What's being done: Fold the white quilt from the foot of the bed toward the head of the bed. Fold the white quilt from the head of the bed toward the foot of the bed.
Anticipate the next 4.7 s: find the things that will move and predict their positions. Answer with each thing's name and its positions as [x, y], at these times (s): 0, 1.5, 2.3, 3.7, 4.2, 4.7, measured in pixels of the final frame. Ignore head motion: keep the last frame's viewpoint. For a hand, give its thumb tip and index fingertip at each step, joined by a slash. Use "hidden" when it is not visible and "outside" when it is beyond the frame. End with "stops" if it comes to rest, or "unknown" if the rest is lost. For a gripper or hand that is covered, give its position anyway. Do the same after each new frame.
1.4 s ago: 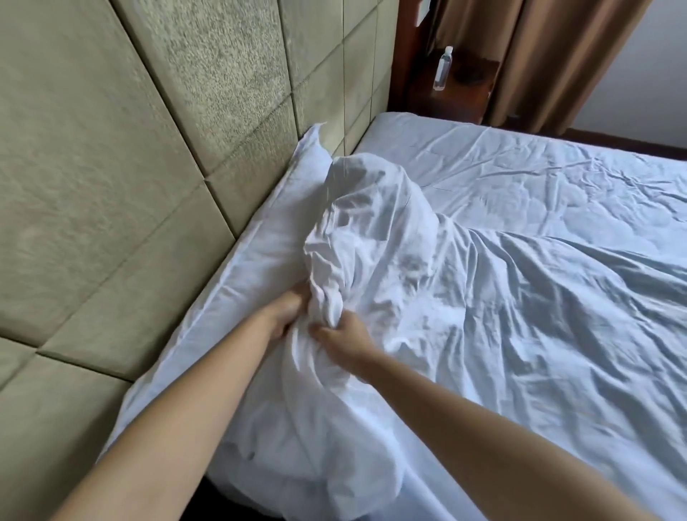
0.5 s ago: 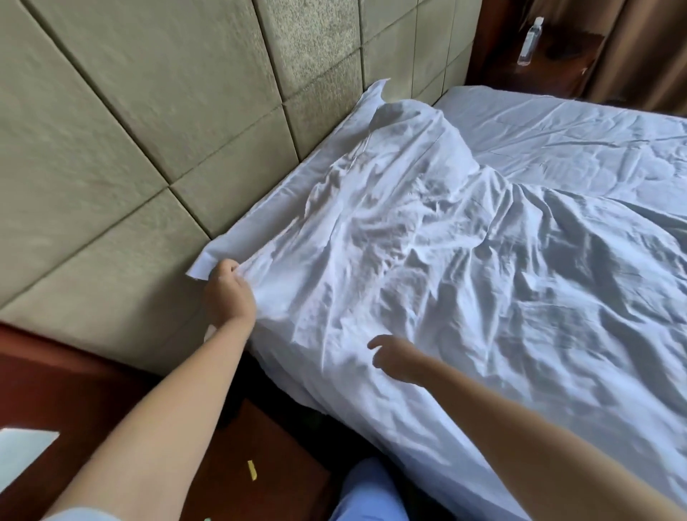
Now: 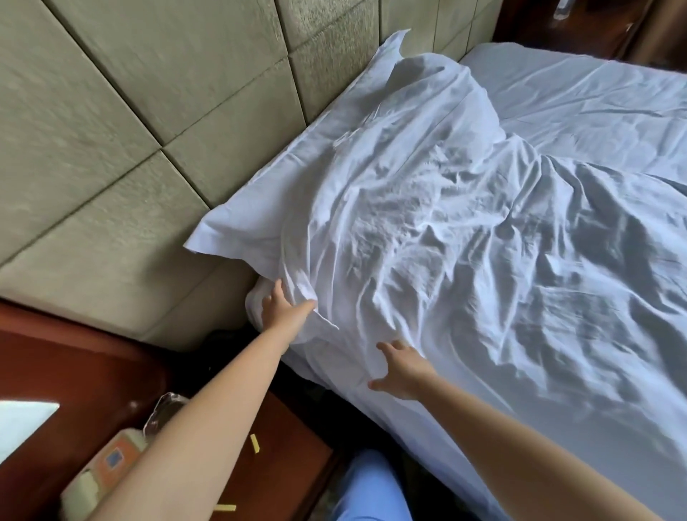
white quilt: [494, 263] [508, 252] [512, 242] [579, 280] [540, 261] [555, 265]
left hand: [313, 300]/[284, 283] [300, 200]/[273, 208] [316, 219]/[284, 236] [339, 238]/[347, 235] [372, 273]/[384, 277] [374, 279]/[377, 296]
right hand: [367, 383]/[378, 339] [382, 275]/[393, 254] [375, 264]/[384, 260] [428, 284]/[433, 292] [435, 305]/[409, 331] [453, 335]/[456, 327]

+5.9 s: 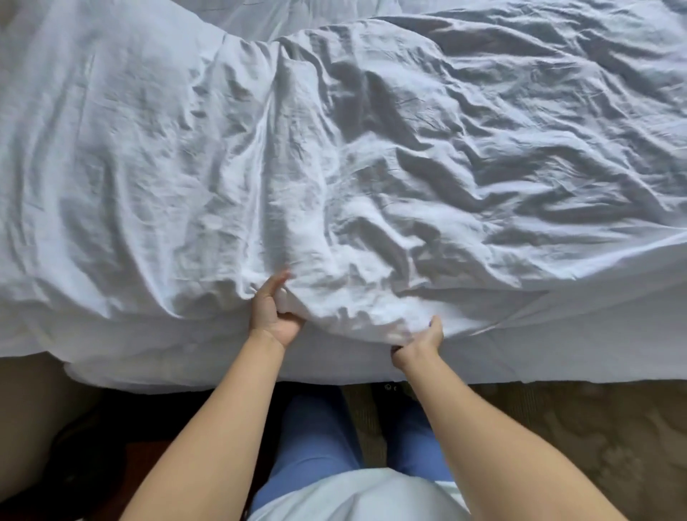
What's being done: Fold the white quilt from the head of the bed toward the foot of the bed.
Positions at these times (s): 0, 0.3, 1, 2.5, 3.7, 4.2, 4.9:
white quilt: [397, 177] [409, 186] [409, 187] [394, 163] [411, 160] [443, 162] [531, 139]
left hand: [300, 270]/[308, 263] [293, 316]/[289, 315] [317, 290]/[325, 303] [276, 266]/[280, 256] [313, 370]/[313, 364] [367, 311]/[362, 312] [494, 245]/[462, 278]
right hand: [425, 307]/[404, 310] [407, 328]/[402, 331] [436, 287]/[415, 299] [408, 251]/[402, 250] [439, 313]/[431, 311] [468, 281]/[461, 283] [607, 224]/[596, 246]

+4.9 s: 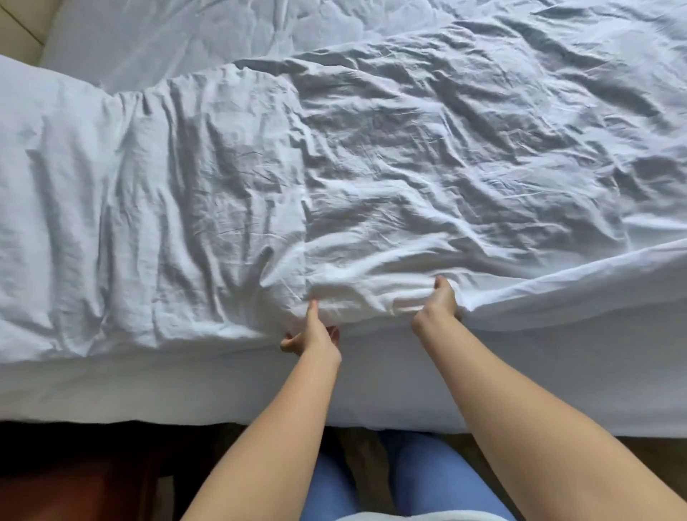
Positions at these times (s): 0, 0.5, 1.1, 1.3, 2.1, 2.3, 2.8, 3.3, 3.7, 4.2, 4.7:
white quilt: [360, 188] [388, 189] [448, 188] [490, 184] [640, 173] [654, 180] [675, 180] outside outside outside outside
left hand: [315, 297]/[296, 327] [358, 300]/[361, 283] [396, 303]/[399, 303] [446, 289]/[454, 293] [582, 315]/[589, 308] [614, 331]/[603, 325] [640, 322]/[662, 310] [673, 275]/[644, 276] [668, 309]/[662, 297] outside outside
right hand: [431, 276]/[435, 295] [446, 283]/[442, 269] [518, 308]/[516, 304] [559, 290]/[549, 286] outside/[678, 260] outside/[682, 247] outside outside outside outside outside

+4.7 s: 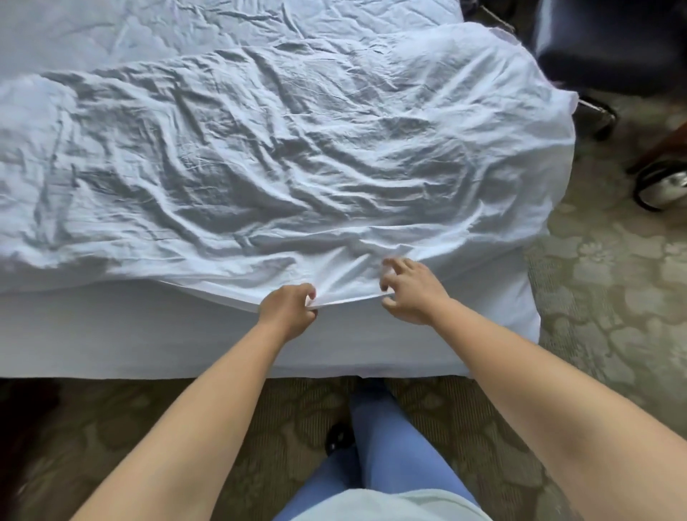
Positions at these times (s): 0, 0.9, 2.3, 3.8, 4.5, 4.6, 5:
white quilt: [284, 172] [282, 174] [315, 109] [294, 126] [374, 115] [397, 105] [421, 88]
left hand: [315, 306]/[312, 294] [292, 301]/[299, 298] [297, 172]/[298, 165] [307, 208]/[310, 209] [427, 177]/[433, 182] [455, 165]/[462, 171] [484, 142]/[495, 132]
right hand: [382, 296]/[381, 284] [415, 292]/[407, 287] [369, 146]/[365, 144] [412, 192]/[410, 190] [505, 174]/[493, 176] [519, 165]/[503, 173] [540, 126]/[505, 147]

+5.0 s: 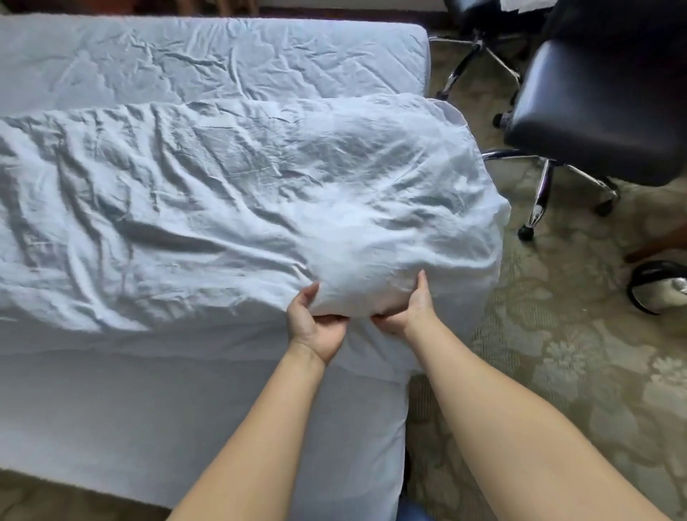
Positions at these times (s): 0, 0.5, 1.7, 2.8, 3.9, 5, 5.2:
white quilt: [236, 220] [207, 213] [309, 217] [410, 173] [410, 173] [425, 173] [425, 173]
left hand: [325, 286]/[338, 276] [310, 260]/[327, 244] [432, 299]/[416, 300] [625, 304]/[603, 292] [570, 282]/[560, 276] [503, 309]/[479, 331] [476, 309]/[451, 338]
right hand: [417, 262]/[379, 278] [435, 230]/[419, 225] [495, 295]/[488, 290] [530, 230]/[520, 236] [597, 256]/[574, 259] [536, 282]/[499, 271] [514, 272]/[479, 271]

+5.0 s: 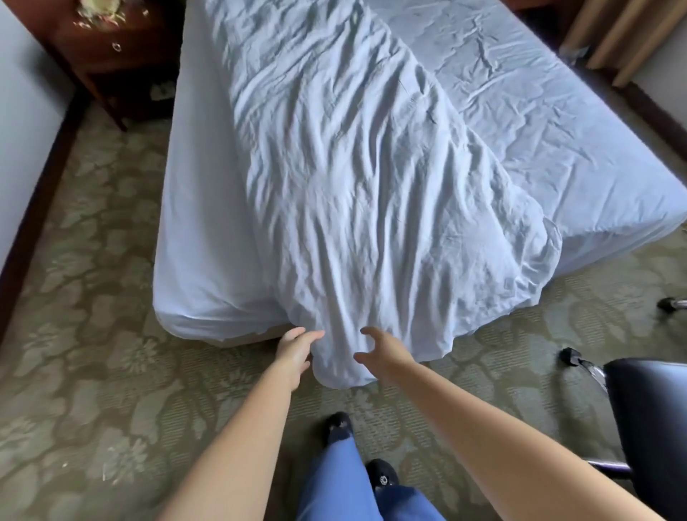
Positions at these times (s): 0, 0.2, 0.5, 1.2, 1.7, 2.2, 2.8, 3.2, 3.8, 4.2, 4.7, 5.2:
white quilt: [360, 161] [360, 161] [351, 152] [456, 120] [506, 134] [533, 121] [557, 101] [553, 98] [548, 119] [538, 123] [567, 106] [586, 115]
left hand: [324, 331]/[308, 329] [325, 320]/[301, 317] [377, 303]/[365, 293] [485, 272]/[451, 251] [547, 287]/[514, 246] [508, 237]/[503, 226] [544, 195]/[546, 175] [557, 199]/[565, 188] [582, 279]/[528, 219] [525, 237]/[507, 203] [590, 189]/[570, 165] [595, 246]/[581, 211]
right hand: [356, 352]/[363, 325] [369, 341]/[363, 316] [405, 312]/[401, 292] [540, 262]/[518, 229] [547, 240]/[536, 236] [553, 239]/[560, 243] [590, 222]/[599, 216] [593, 232]/[583, 218] [567, 244]/[556, 248] [569, 244]/[556, 238] [599, 248]/[589, 242] [576, 255]/[572, 267]

